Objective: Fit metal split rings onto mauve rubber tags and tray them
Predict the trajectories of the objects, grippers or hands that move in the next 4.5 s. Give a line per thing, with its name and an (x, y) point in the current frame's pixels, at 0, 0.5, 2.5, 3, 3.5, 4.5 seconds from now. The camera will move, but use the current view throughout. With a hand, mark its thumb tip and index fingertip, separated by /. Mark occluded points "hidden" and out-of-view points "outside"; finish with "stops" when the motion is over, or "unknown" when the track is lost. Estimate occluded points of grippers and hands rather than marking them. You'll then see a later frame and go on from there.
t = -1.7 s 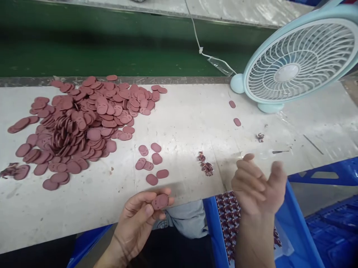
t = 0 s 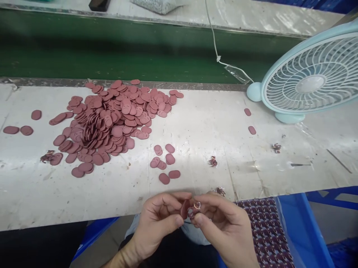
translucent glue bottle: (271, 165) (271, 165) (271, 165) (271, 165) (271, 165) (265, 262)
mauve oval tag: (185, 208) (187, 209) outside outside hidden hidden
mauve oval tag: (164, 179) (164, 179) hidden hidden (165, 209) (198, 218)
small maroon and silver ringed piece: (195, 209) (193, 210) outside outside hidden hidden
right hand: (195, 216)/(196, 203) (192, 217)/(191, 206) outside outside (268, 192)/(234, 189) (253, 263)/(256, 233)

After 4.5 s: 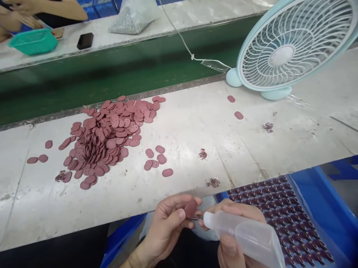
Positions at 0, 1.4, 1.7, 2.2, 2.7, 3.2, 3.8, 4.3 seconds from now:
translucent glue bottle: (246, 237) (247, 239) (256, 196) (252, 155) stops
mauve oval tag: (191, 208) (192, 208) (189, 207) (171, 201) (179, 207) (186, 210) (189, 207) (190, 209)
small maroon and silver ringed piece: (213, 182) (213, 182) (213, 182) (213, 182) (215, 198) (193, 210) (195, 207) (196, 209)
left hand: (187, 210)/(190, 199) (188, 209)/(192, 198) (186, 207)/(190, 197) (167, 200)/(170, 193) (176, 211)/(179, 197) (187, 220)/(185, 214) (188, 214)/(187, 220) (188, 215)/(187, 221)
right hand: (225, 236)/(230, 210) (217, 238)/(225, 211) (253, 194)/(237, 186) (246, 173)/(236, 164) (209, 202)/(209, 198) (193, 217)/(189, 209) (195, 212)/(192, 205) (196, 217)/(193, 208)

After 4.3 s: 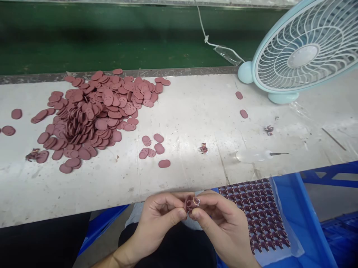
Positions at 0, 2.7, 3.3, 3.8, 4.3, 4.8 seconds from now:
translucent glue bottle: (253, 156) (253, 156) (253, 156) (253, 156) (240, 164) (212, 179)
mauve oval tag: (189, 204) outside hidden hidden hidden hidden
mauve oval tag: (164, 164) (164, 164) (164, 164) (168, 165) (168, 177) (179, 194)
small maroon and silver ringed piece: (194, 203) (230, 266) hidden hidden hidden hidden
right hand: (194, 212)/(194, 204) outside/(226, 267) (250, 260)/(249, 265) (289, 196)/(260, 192) (253, 160)/(238, 159) (221, 179)/(197, 181)

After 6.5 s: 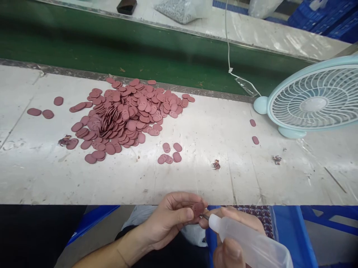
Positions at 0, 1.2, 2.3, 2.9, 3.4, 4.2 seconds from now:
translucent glue bottle: (249, 242) (259, 249) (253, 174) stops
mauve oval tag: (197, 209) (199, 213) (185, 198) (183, 194) (188, 205) (194, 207)
small maroon and silver ringed piece: (216, 165) (216, 165) (216, 165) (211, 182) (197, 206) (201, 206)
left hand: (195, 213)/(201, 200) (197, 215)/(203, 204) (182, 201)/(186, 190) (181, 199)/(182, 191) (191, 211)/(187, 208) (193, 212)/(192, 212)
right hand: (231, 237)/(230, 211) (245, 248)/(236, 217) (258, 179)/(259, 174) (212, 184)/(209, 178) (197, 214)/(191, 203) (200, 216)/(196, 206)

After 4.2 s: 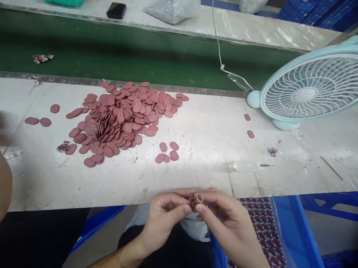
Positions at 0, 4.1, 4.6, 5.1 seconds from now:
bunch of maroon and silver pieces: (42, 58) (42, 58) (110, 53) (151, 45)
left hand: (191, 206)/(189, 206) (160, 182)/(167, 168) unknown
right hand: (197, 209)/(192, 200) (133, 91)/(134, 86) (124, 71)/(125, 66) (155, 67)/(160, 69)

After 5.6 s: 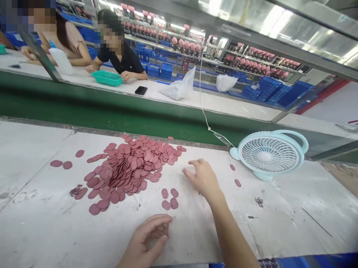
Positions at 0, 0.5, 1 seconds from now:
bunch of maroon and silver pieces: (182, 153) (198, 187) (198, 187)
right hand: (184, 167)/(187, 163) (167, 141)/(169, 138) (159, 168)/(164, 155)

